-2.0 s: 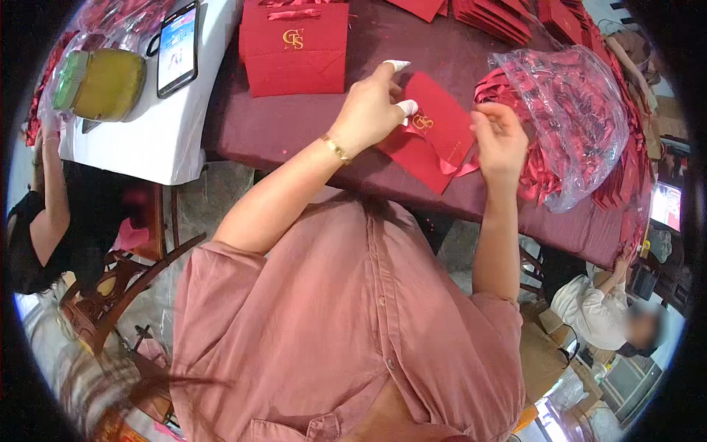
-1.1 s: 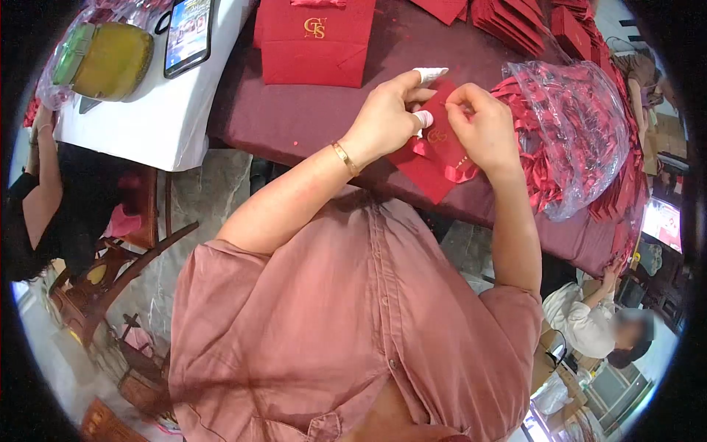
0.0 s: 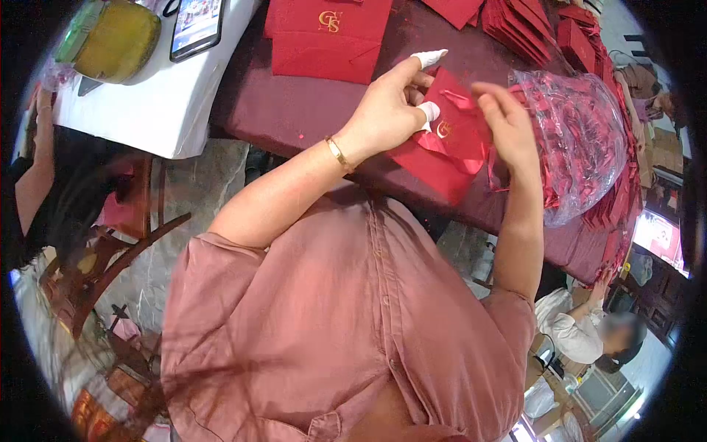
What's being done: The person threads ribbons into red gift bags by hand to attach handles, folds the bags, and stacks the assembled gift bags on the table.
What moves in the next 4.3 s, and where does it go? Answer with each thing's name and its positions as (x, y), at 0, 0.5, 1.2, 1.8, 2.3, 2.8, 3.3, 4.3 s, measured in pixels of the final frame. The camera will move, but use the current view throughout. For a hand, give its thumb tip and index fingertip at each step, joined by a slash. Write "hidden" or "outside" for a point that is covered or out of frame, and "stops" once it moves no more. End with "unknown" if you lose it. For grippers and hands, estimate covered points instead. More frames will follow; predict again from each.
red paper gift bag with gold logo: (444, 137) (441, 166) (446, 160) (439, 155) (439, 150) (440, 146) (443, 166) (490, 162)
red satin ribbon: (470, 164) (459, 199) (463, 184) (459, 188) (456, 184) (455, 185) (441, 192) (419, 95)
left hand: (433, 109)/(438, 59) (419, 115)/(464, 104) (405, 150)/(452, 109) (400, 148)/(446, 118) (395, 140)/(423, 99) (400, 138)/(420, 83) (384, 126)/(426, 112) (397, 51)/(403, 18)
right hand: (479, 94)/(475, 86) (467, 124)/(466, 123) (471, 117)/(473, 114) (469, 115)/(472, 114) (471, 114)/(472, 114) (475, 113)/(479, 113) (481, 128)/(481, 128) (536, 141)/(538, 136)

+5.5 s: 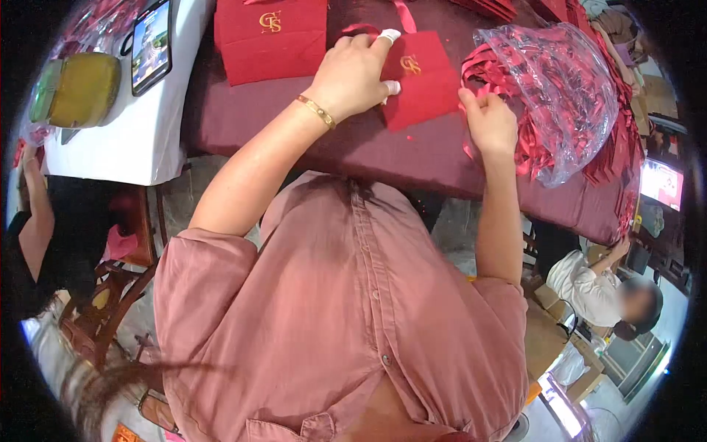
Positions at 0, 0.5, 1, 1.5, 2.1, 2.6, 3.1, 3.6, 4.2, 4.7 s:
red paper gift bag with gold logo: (418, 80) (419, 99) (411, 106) (408, 108) (405, 105) (402, 104) (404, 95) (403, 95) (408, 94) (411, 107)
red satin ribbon: (468, 83) (465, 68) (453, 73) (451, 72) (450, 71) (447, 69) (446, 64) (447, 64) (448, 63) (450, 142)
left hand: (390, 83)/(390, 35) (381, 89)/(378, 48) (374, 92)/(378, 49) (372, 88)/(377, 42) (377, 84)/(379, 48) (374, 85)/(379, 49) (375, 87)/(382, 50) (374, 91)/(379, 51) (374, 94)/(385, 58) (384, 101)/(382, 64)
right hand: (463, 95)/(479, 108) (463, 84)/(460, 87) (412, 91)/(414, 76) (415, 79)/(410, 73) (408, 83)/(401, 73) (393, 81)/(397, 76) (396, 83)/(401, 80) (395, 87)/(399, 84) (390, 90)/(399, 84) (489, 131)/(502, 145)

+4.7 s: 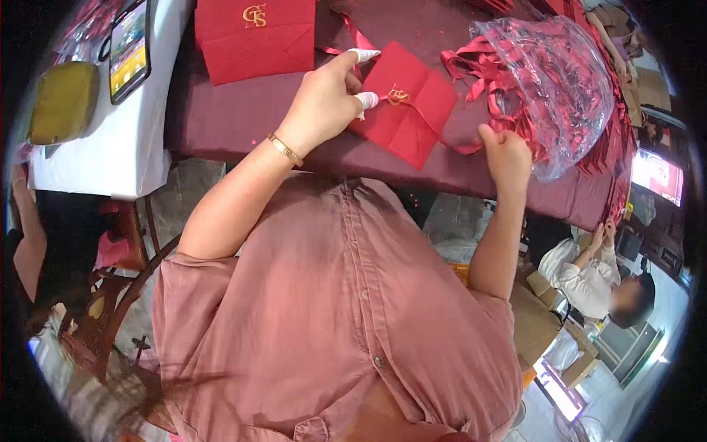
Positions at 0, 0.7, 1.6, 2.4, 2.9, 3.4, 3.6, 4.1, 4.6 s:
red paper gift bag with gold logo: (404, 105) (389, 115) (383, 119) (389, 128) (391, 119) (388, 95) (409, 108) (423, 126) (430, 107)
red satin ribbon: (442, 137) (437, 106) (418, 134) (428, 152) (432, 144) (450, 113) (450, 113) (443, 139) (454, 140)
left hand: (376, 99)/(373, 59) (360, 108)/(364, 64) (377, 87)/(381, 48) (386, 93)/(393, 48) (381, 89)/(392, 41) (366, 70)/(359, 22) (369, 79)/(370, 30) (354, 101)/(417, 86) (377, 123)/(409, 53)
right hand: (483, 127)/(496, 141) (571, 97)/(560, 81) (406, 78)/(407, 71) (402, 77)/(408, 73) (404, 73)/(408, 57) (467, 64)/(458, 58) (458, 81)/(447, 72) (469, 87)/(459, 82) (484, 79)/(471, 74)

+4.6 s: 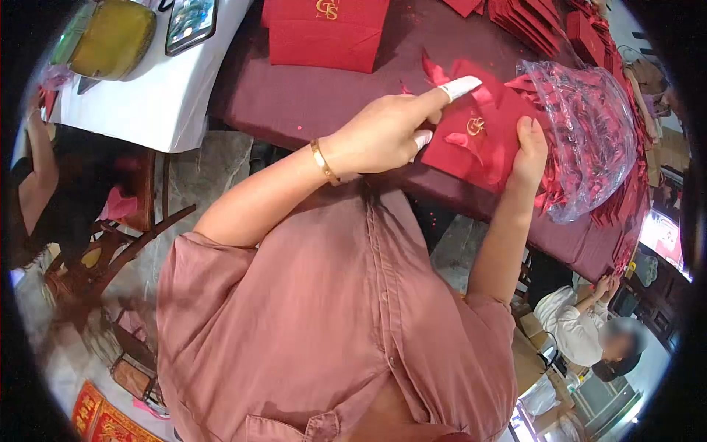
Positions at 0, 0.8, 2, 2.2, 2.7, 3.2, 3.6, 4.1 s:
red paper gift bag with gold logo: (477, 130) (479, 142) (498, 148) (492, 136) (291, 17) outside stops
red satin ribbon: (489, 166) (471, 178) (405, 96) outside stops
left hand: (426, 135)/(469, 78) (415, 141)/(471, 111) (397, 44)/(410, 35) (368, 26)/(357, 1) (324, 88)/(273, 18) (340, 36)/outside (344, 72)/(330, 15) (360, 56)/outside
right hand: (524, 115)/(513, 109) (521, 126)/(514, 116) (539, 146)/(536, 136) (542, 145)/(539, 125) (370, 88)/(400, 59) (383, 46)/(411, 39) outside/(492, 7) outside

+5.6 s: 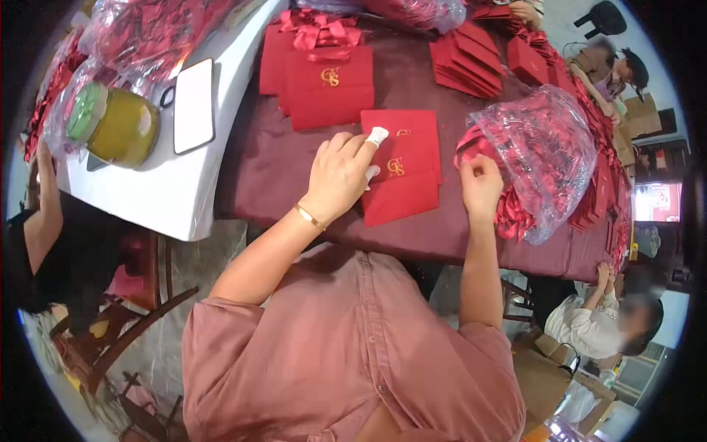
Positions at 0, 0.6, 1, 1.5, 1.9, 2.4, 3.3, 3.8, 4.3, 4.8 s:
red paper gift bag with gold logo: (399, 182) (380, 190) (386, 190) (380, 188) (377, 194) (375, 181) (367, 198) (363, 198) (367, 201) (367, 208)
red satin ribbon: (466, 149) (415, 165) (428, 166) (442, 175) (417, 193) (446, 189) (388, 180) (383, 178) (423, 182) (431, 176)
left hand: (371, 171)/(375, 140) (346, 179)/(351, 139) (345, 176)/(349, 144) (345, 180)/(349, 143) (345, 180)/(347, 142) (340, 174)/(337, 139) (349, 183)/(343, 145) (346, 179)/(339, 140) (344, 187)/(349, 151) (348, 188)/(347, 154)
right hand: (467, 160)/(472, 164) (438, 164)/(436, 157) (463, 165)/(462, 158) (467, 166)/(467, 166) (448, 162)/(454, 164) (496, 132)/(493, 136) (371, 187)/(373, 174) (361, 177)/(366, 171) (361, 178)/(364, 174) (372, 174)/(376, 168)

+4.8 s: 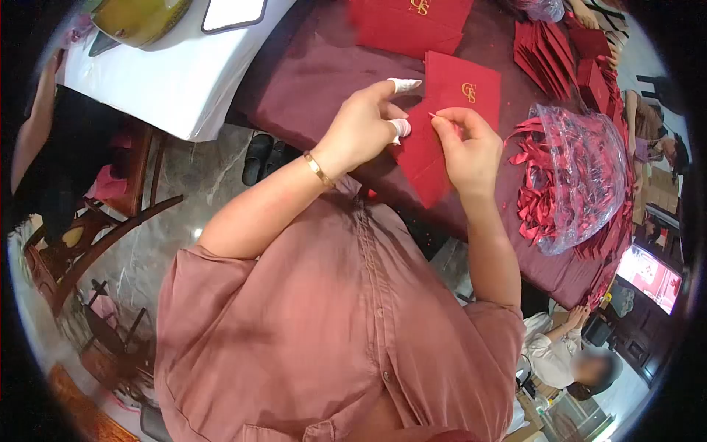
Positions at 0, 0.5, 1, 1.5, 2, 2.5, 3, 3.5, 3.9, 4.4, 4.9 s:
red paper gift bag with gold logo: (426, 157) (425, 160) (432, 152) (428, 139) (426, 137) (426, 145) (432, 137) (446, 148) (441, 151) (427, 160) (429, 159)
red satin ribbon: (499, 149) (493, 165) (498, 169) (493, 171) (488, 174) (491, 174) (506, 171) (454, 180) stops
left hand: (407, 127)/(416, 89) (404, 129)/(416, 92) (401, 133)/(409, 77) (400, 129)/(427, 91) (401, 125)/(416, 84) (400, 130)/(418, 90) (397, 130)/(423, 89) (421, 113)/(429, 73) (424, 113)/(432, 75) (423, 115)/(429, 77) (424, 117)/(436, 78)
right hand: (437, 121)/(442, 117) (420, 135)/(426, 131) (419, 130)/(422, 126) (415, 144)/(418, 142) (413, 135)/(418, 130) (414, 132)/(420, 133) (427, 136)/(438, 128) (495, 146)/(502, 151) (500, 148)/(508, 151) (502, 144)/(505, 150) (494, 133)/(496, 123)

